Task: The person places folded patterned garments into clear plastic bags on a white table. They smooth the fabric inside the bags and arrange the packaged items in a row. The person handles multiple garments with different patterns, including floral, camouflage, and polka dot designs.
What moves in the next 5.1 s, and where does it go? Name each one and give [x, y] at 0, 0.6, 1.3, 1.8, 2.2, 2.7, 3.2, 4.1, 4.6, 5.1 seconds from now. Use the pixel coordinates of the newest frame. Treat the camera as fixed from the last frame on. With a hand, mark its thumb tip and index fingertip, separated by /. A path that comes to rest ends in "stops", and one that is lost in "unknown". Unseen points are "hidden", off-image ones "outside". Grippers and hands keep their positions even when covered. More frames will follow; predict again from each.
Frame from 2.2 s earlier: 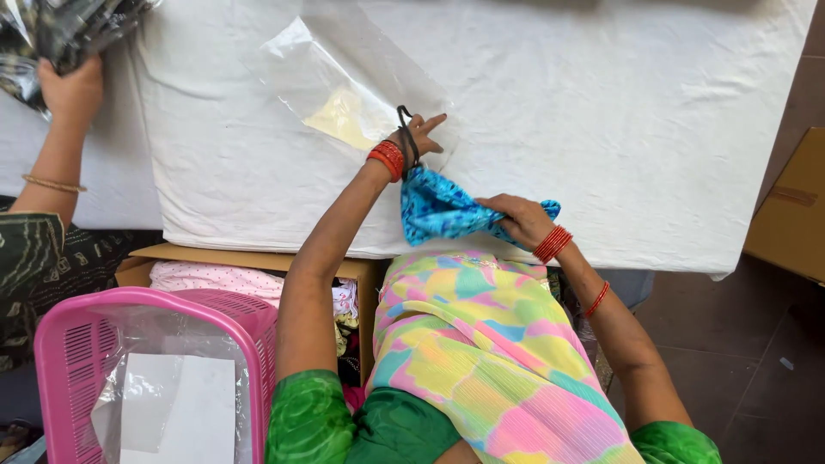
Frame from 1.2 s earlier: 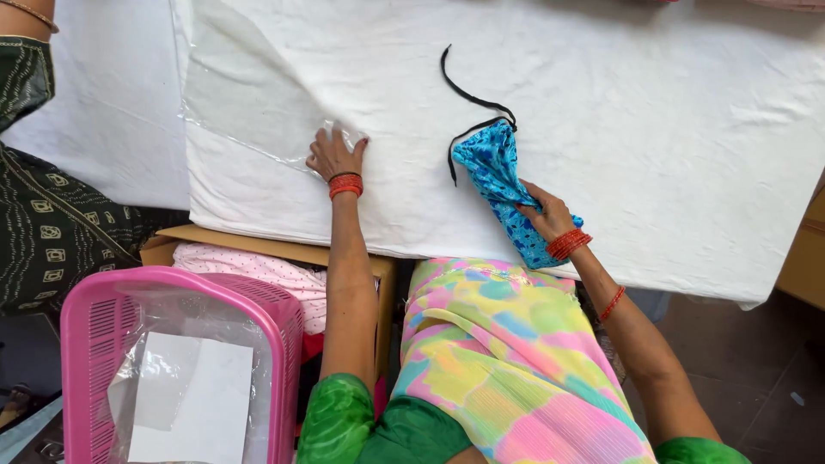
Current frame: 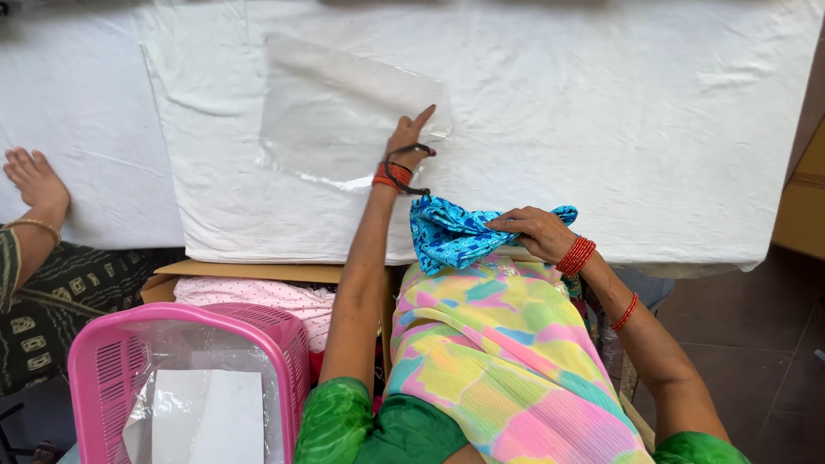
blue floral garment: [470, 235] [510, 208] [529, 197] [519, 216] [482, 238] [508, 183] [482, 181] [412, 86] [395, 123] [434, 111]
clear plastic bag: [351, 113] [356, 134] [334, 141] [350, 151] [356, 150] [357, 164] [387, 137] [411, 100] [399, 121] [435, 112]
left hand: [433, 158]/[435, 111] [436, 165]/[418, 159] [432, 167]/[418, 149] [430, 172]/[421, 149] [430, 178]/[436, 163] [431, 175]/[432, 153] [466, 177]/[473, 156] [497, 201]/[516, 174] [464, 184]/[463, 156] [496, 183]/[508, 162]
right hand: [521, 234]/[488, 224] [553, 224]/[532, 200] [566, 217]/[550, 191] [563, 232]/[540, 211] [524, 225]/[486, 219] [525, 195]/[510, 174] [513, 199]/[486, 178] [439, 136]/[428, 103] [440, 139]/[437, 104] [466, 145]/[453, 122]

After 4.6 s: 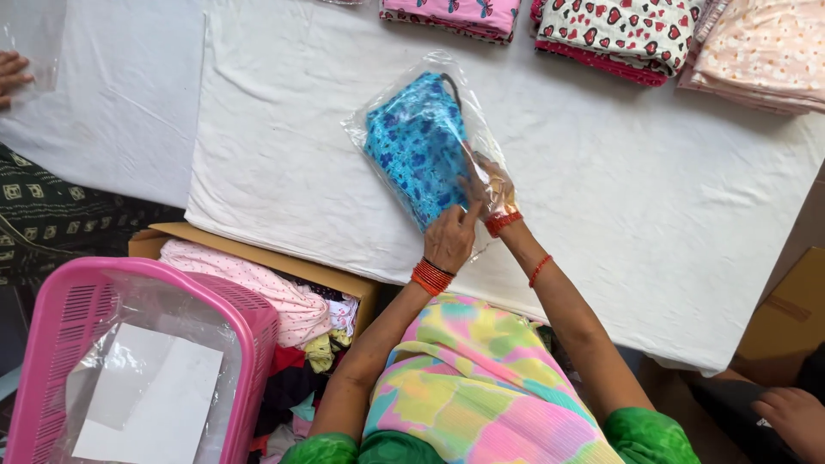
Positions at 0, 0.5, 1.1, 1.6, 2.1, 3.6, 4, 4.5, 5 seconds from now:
blue floral garment: [420, 148] [459, 147] [456, 146] [454, 139] [445, 131] [479, 126] [477, 129] [475, 137] [470, 146]
clear plastic bag: [425, 148] [461, 149] [455, 148] [449, 136] [445, 133] [477, 135] [477, 136] [475, 140] [470, 147]
left hand: [470, 223]/[477, 198] [500, 231]/[516, 214] [474, 244]/[496, 225] [475, 238]/[491, 226] [449, 228]/[468, 214] [447, 241]/[457, 236] [448, 253]/[451, 251] [439, 241]/[441, 240] [433, 226]/[435, 230]
right hand: [458, 175]/[464, 143] [479, 187]/[474, 163] [458, 178]/[469, 149] [409, 155]/[405, 123] [419, 101]/[421, 69] [574, 215]/[555, 206] [572, 217]/[568, 212] [568, 211]/[565, 210] [557, 197]/[553, 197]

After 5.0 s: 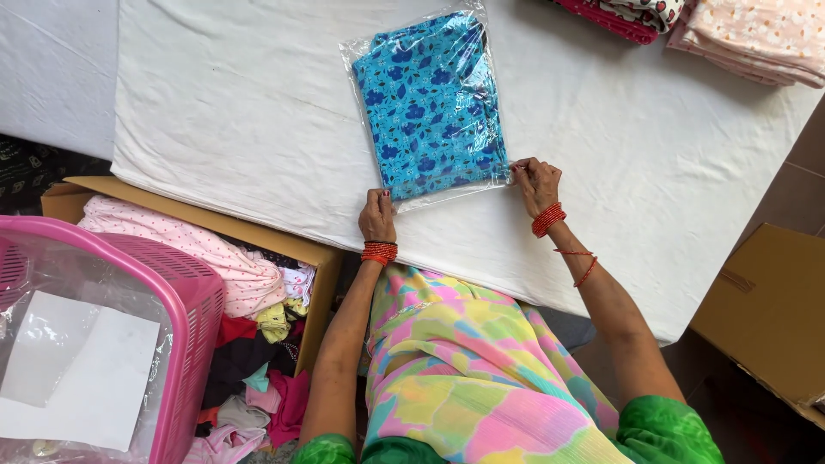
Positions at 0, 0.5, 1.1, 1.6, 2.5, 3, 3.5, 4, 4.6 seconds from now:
blue floral garment: [429, 106] [431, 108] [431, 105] [436, 110] [381, 73] [316, 22] outside outside outside
clear plastic bag: [429, 107] [429, 108] [430, 105] [434, 108] [377, 69] [317, 26] outside outside outside
left hand: [386, 192]/[388, 196] [398, 183]/[392, 179] [451, 204]/[433, 167] [427, 184]/[429, 161] [364, 45]/[320, 46] [231, 10]/outside outside outside outside
right hand: [515, 167]/[511, 167] [509, 160]/[512, 150] [494, 161]/[510, 140] [495, 150]/[500, 149] [460, 98]/[408, 96] [410, 28]/[407, 17] outside outside outside

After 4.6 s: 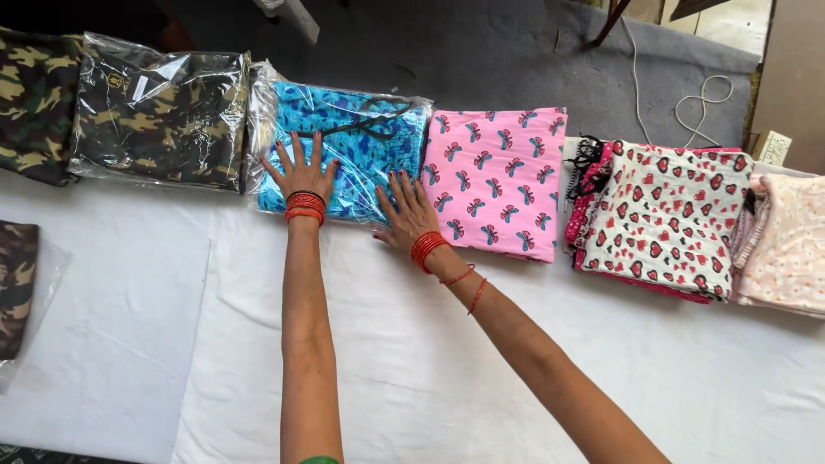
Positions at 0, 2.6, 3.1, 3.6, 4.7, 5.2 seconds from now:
blue floral garment: [343, 151] [371, 150] stops
clear plastic bag: [343, 151] [376, 154] stops
pink butterfly-print garment: [494, 180] [494, 180] [494, 180] [522, 147] [523, 159] [575, 324]
clear plastic bag: hidden hidden hidden outside [455, 378] [368, 319]
right hand: [375, 231]/[376, 182] [591, 287]/[587, 274] [537, 210]/[535, 206] [554, 208]/[546, 198] [533, 200]/[535, 192] [596, 366]/[597, 355]

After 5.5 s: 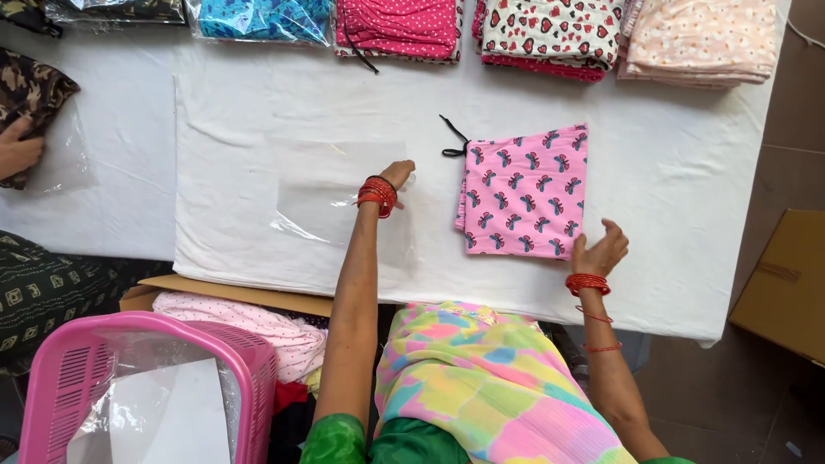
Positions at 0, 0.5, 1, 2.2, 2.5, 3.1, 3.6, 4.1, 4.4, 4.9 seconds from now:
pink butterfly-print garment: [525, 193] [525, 193] [525, 193] [525, 193] [525, 193] [525, 193] [525, 193] [528, 209] [529, 212] [523, 209]
clear plastic bag: [343, 200] [349, 197] [341, 180] [367, 165] [361, 173] [360, 168] [351, 171] [366, 153] [357, 148] [334, 202]
left hand: [415, 168]/[413, 176] [418, 150]/[401, 167] [432, 208]/[399, 185] [426, 217]/[410, 192] [416, 221]/[406, 201] [396, 204]/[404, 184] [400, 190]/[406, 166] [424, 174]/[429, 169] [443, 168]/[444, 170] [417, 226]/[424, 220]
right hand: [583, 238]/[605, 224] [425, 229]/[428, 202] [429, 212]/[425, 206] [436, 219]/[438, 186] [436, 208]/[436, 176] [430, 213]/[425, 191] [506, 262]/[512, 270] [485, 246]/[489, 252] [487, 244]/[487, 243] [479, 247]/[477, 243]

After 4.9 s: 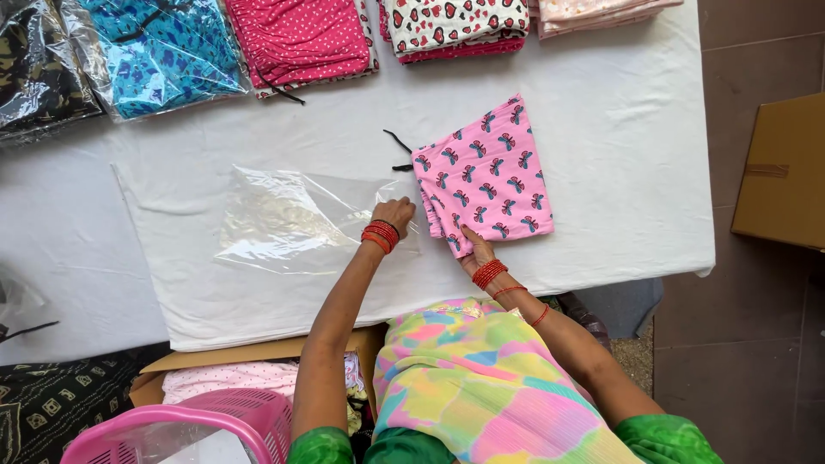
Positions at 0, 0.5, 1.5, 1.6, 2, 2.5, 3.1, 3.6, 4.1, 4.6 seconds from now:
pink butterfly-print garment: [483, 178] [482, 177] [477, 181] [474, 182] [462, 176] [475, 173] [487, 158] [450, 219] [477, 227] [524, 206]
clear plastic bag: [309, 222] [347, 260] [353, 274] [358, 276] [365, 265] [348, 227] [323, 184] [324, 155] [345, 155] [366, 154]
left hand: [397, 222]/[403, 214] [412, 185]/[428, 203] [438, 221]/[431, 228] [443, 220]/[435, 226] [470, 202]/[457, 210] [402, 193]/[404, 190] [377, 190]/[386, 161] [380, 205]/[398, 171] [414, 209]/[436, 164] [407, 206]/[428, 170]
right hand: [462, 226]/[461, 222] [470, 227]/[467, 227] [530, 196]/[553, 182] [520, 185]/[545, 165] [481, 210]/[497, 182] [481, 219]/[489, 194] [515, 214]/[513, 184] [510, 230]/[484, 200] [505, 218]/[477, 209] [563, 231]/[546, 193]

